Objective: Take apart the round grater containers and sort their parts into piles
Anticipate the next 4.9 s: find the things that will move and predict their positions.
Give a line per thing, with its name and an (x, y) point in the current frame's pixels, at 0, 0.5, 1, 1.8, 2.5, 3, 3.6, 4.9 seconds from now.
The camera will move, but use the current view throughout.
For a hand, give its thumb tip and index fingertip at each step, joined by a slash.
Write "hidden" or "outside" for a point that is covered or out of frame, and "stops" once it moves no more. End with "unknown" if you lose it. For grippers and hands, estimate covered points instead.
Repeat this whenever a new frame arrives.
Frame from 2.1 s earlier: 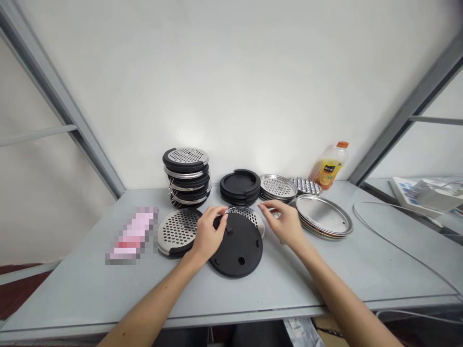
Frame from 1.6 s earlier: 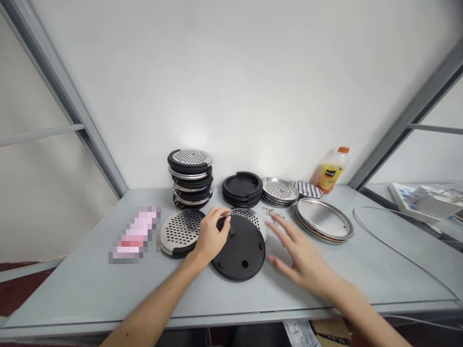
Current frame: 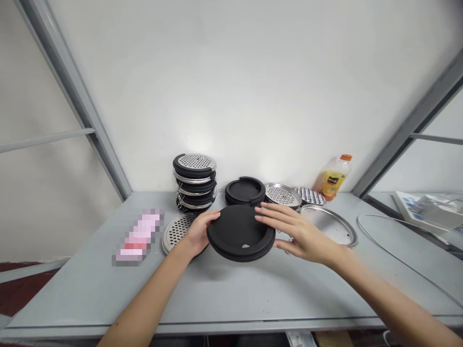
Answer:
black round plastic grater base: (241, 232) (263, 189) (249, 189) stops
left hand: (222, 214)/(227, 213) (229, 214)/(227, 196) (234, 204)/(242, 196) (230, 192)/(230, 195) (235, 196)/(232, 198) (233, 196)/(236, 194) stops
right hand: (272, 244)/(256, 220) (254, 208)/(251, 202) (242, 207)/(239, 200) (253, 202)/(258, 188) (253, 202)/(257, 188) (258, 197)/(259, 186) stops

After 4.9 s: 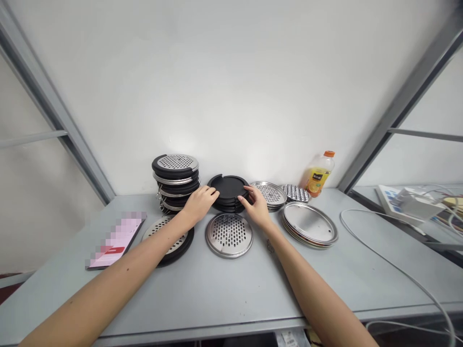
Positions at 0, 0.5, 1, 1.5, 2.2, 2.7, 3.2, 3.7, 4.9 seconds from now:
left hand: (212, 197)/(217, 196) (211, 197)/(217, 197) (213, 196)/(221, 195) (213, 197)/(221, 195) (214, 195)/(222, 195) (230, 200)/(225, 184) (228, 200)/(225, 195) (230, 200)/(227, 196) unknown

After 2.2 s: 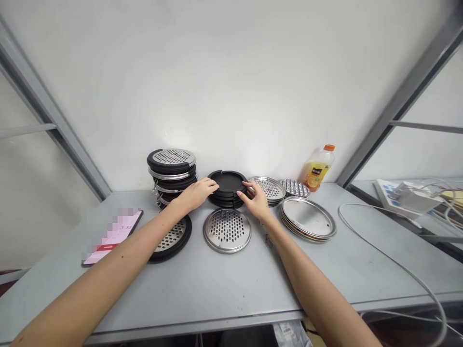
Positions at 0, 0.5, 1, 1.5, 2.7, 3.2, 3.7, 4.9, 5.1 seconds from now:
left hand: (211, 191)/(220, 190) (228, 195)/(223, 179) (226, 195)/(223, 191) (228, 195)/(225, 191) unknown

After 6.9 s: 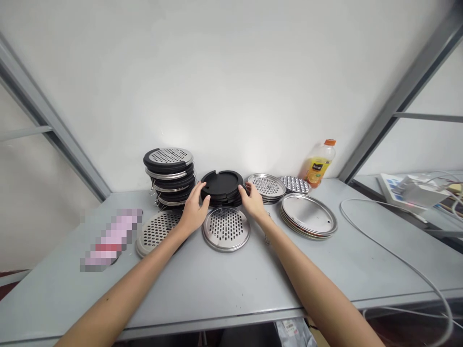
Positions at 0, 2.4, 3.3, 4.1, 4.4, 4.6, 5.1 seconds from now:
left hand: (208, 196)/(207, 184) (222, 183)/(213, 180) (225, 194)/(207, 175) (225, 191)/(215, 176) (224, 194)/(212, 175) (225, 194)/(212, 174) (216, 183)/(206, 176)

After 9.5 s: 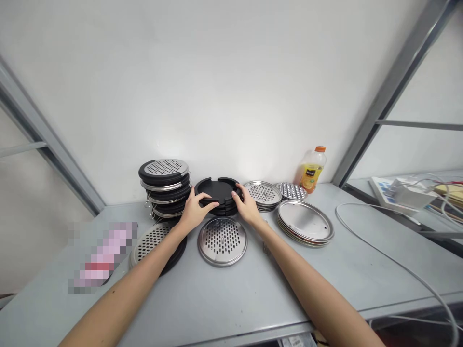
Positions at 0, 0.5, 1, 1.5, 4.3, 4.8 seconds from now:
left hand: (216, 203)/(212, 199) (217, 201)/(213, 198) (221, 199)/(216, 189) (208, 190)/(202, 181) unknown

